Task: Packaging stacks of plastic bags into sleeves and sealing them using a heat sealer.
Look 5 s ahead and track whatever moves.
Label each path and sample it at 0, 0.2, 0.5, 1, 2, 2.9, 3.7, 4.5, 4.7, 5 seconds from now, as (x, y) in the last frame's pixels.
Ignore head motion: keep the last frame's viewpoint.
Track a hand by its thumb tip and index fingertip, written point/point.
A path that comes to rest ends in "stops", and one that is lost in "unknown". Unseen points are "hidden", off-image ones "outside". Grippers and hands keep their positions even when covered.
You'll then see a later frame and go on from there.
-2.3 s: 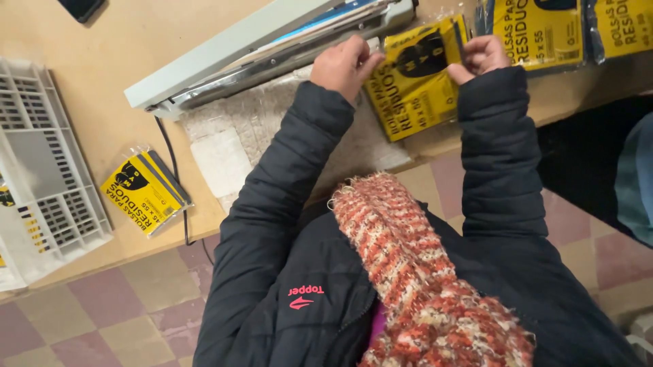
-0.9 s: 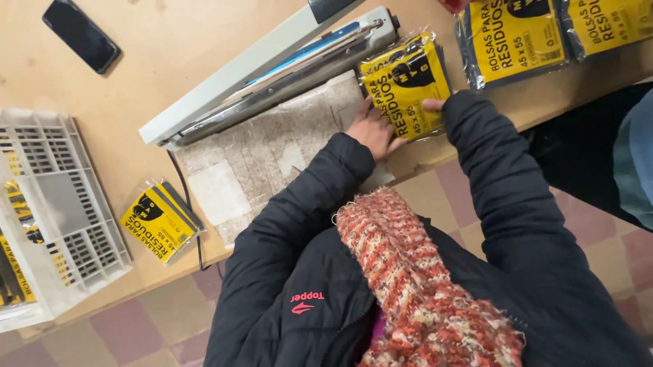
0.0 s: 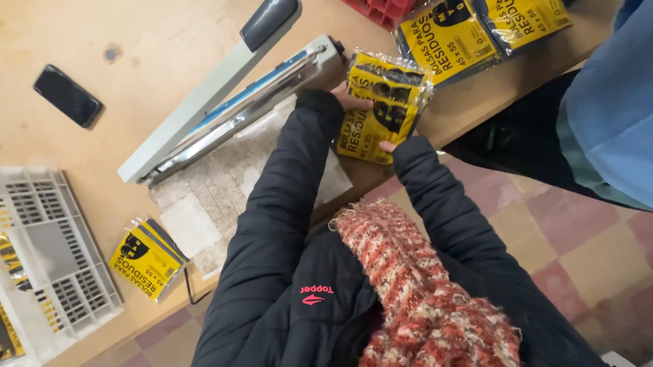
stack of yellow bag packets: (382, 108) (381, 113) (381, 118) (385, 120) (395, 90) (387, 71) (387, 71) (385, 74) (381, 78) (369, 81)
left hand: (371, 105)/(371, 94) (361, 124)/(361, 82) (356, 137)/(357, 75) (357, 140)/(366, 81) (326, 135)/(319, 117) (341, 159)/(313, 133) (346, 161)/(321, 131) (345, 150)/(345, 142) (362, 172)/(345, 151) (368, 185)/(344, 147)
right hand: (380, 144)/(387, 121) (379, 147)/(392, 116) (382, 150)/(391, 115) (399, 143)/(394, 110) (362, 102)/(357, 81) (395, 148)/(386, 125) (383, 159)/(373, 136) (362, 151)/(353, 131) (359, 152)/(350, 131) (348, 156)/(339, 135)

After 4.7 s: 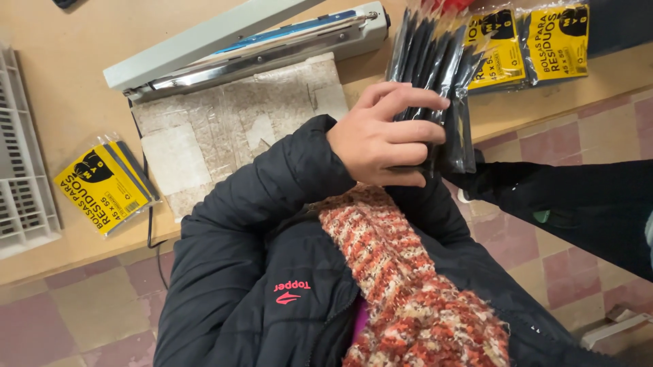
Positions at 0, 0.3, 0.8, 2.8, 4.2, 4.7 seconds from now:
stack of yellow bag packets: (431, 90) (420, 89) (404, 90) hidden (384, 129) (390, 78)
single yellow bag packet: (102, 189) (102, 189) (102, 189) (78, 205) hidden hidden
left hand: (412, 177)/(410, 154) (413, 191)/(408, 150) (412, 161)/(434, 147) (123, 189)/(105, 187) (378, 133)/(376, 129) (377, 105)/(379, 85)
right hand: (371, 154)/(361, 131) (362, 155)/(352, 132) (279, 102)/(273, 77) unknown

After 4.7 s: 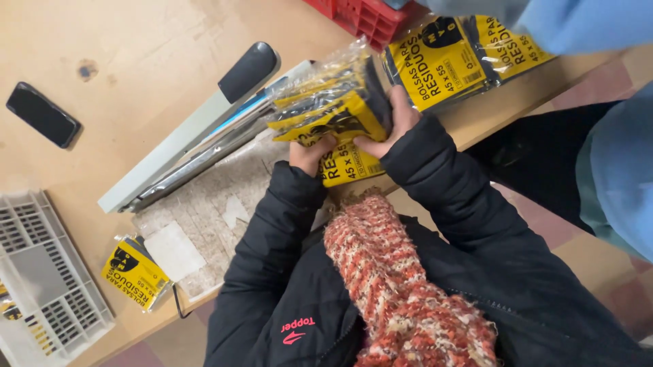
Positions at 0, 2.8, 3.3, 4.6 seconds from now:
stack of yellow bag packets: (332, 117) (279, 1) (292, 21) (345, 29)
left hand: (335, 140)/(332, 122) (272, 21)/(266, 9) (289, 39)/(270, 27) (332, 30)/(324, 25)

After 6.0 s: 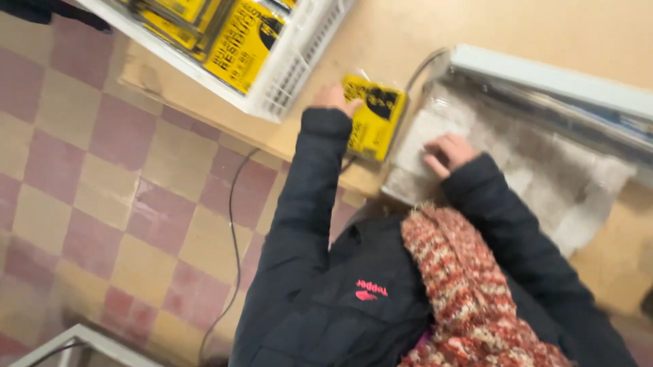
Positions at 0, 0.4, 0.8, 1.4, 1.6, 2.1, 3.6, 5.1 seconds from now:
stack of yellow bag packets: hidden hidden (293, 23) (293, 23) (329, 25) (333, 18) (538, 208) (546, 133)
left hand: (358, 102)/(339, 94) (254, 77)/(238, 77) (249, 64)/(234, 45) (301, 68)/(294, 44) (341, 28)/(318, 22) (335, 0)/(322, 13) (397, 142)/(408, 152) (224, 48)/(187, 7)
right hand: (427, 160)/(428, 150) (397, 163)/(388, 152) (327, 114)/(320, 110) (337, 46)/(345, 34) (351, 114)/(351, 93) (408, 123)/(411, 109) outside/(622, 170) (378, 114)/(376, 98)

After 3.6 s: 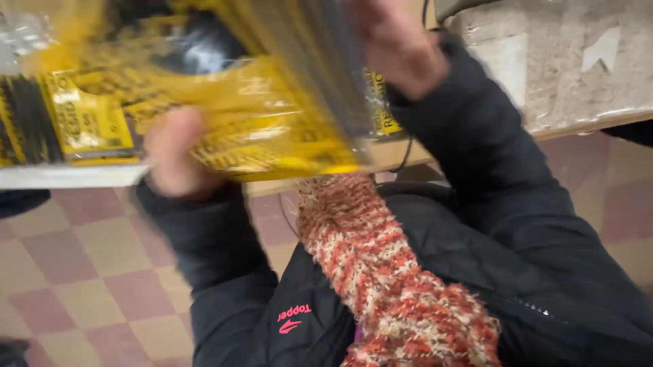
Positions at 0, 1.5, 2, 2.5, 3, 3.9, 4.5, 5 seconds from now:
stack of yellow bag packets: (209, 87) (320, 19) stops
stack of yellow bag packets: outside outside outside outside outside outside (5, 177) (326, 80)
left hand: (172, 129)/(194, 128) (29, 179)/outside (26, 128)/outside (96, 106)/(98, 106) (67, 111)/(61, 129) (64, 152)/(15, 146) unknown
right hand: (414, 48)/outside (170, 118)/(151, 108) (167, 129)/(154, 120) (167, 127)/(155, 116) (139, 131)/(101, 92) (108, 155)/(94, 138) (145, 87)/(136, 77) (377, 78)/(363, 65)

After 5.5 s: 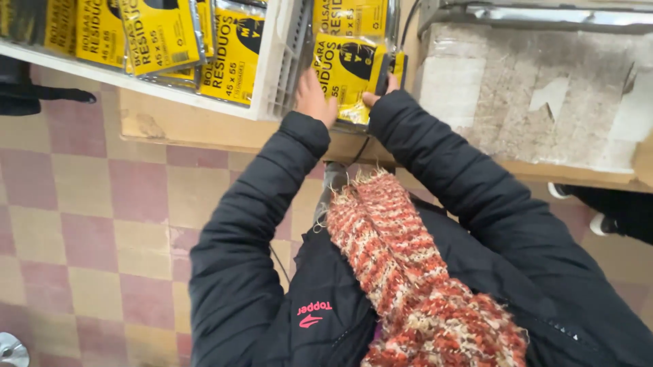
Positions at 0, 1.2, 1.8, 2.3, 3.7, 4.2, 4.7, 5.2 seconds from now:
stack of yellow bag packets: (347, 80) (338, 112) stops
stack of yellow bag packets: (161, 36) (117, 141) (90, 168) (339, 112) outside outside stops
single yellow bag packet: hidden hidden hidden hidden hidden (316, 48) (372, 70) (380, 98)
left hand: (330, 94)/(308, 68) (191, 77)/(201, 81) (175, 121)/(176, 94) unknown
right hand: (366, 95)/(382, 72) (242, 116)/(237, 107) (216, 150)/(234, 132) (391, 53)/(389, 52) (348, 64)/(358, 63) (350, 27)/(361, 24) (407, 57)/(412, 54) (431, 91)/(435, 89)

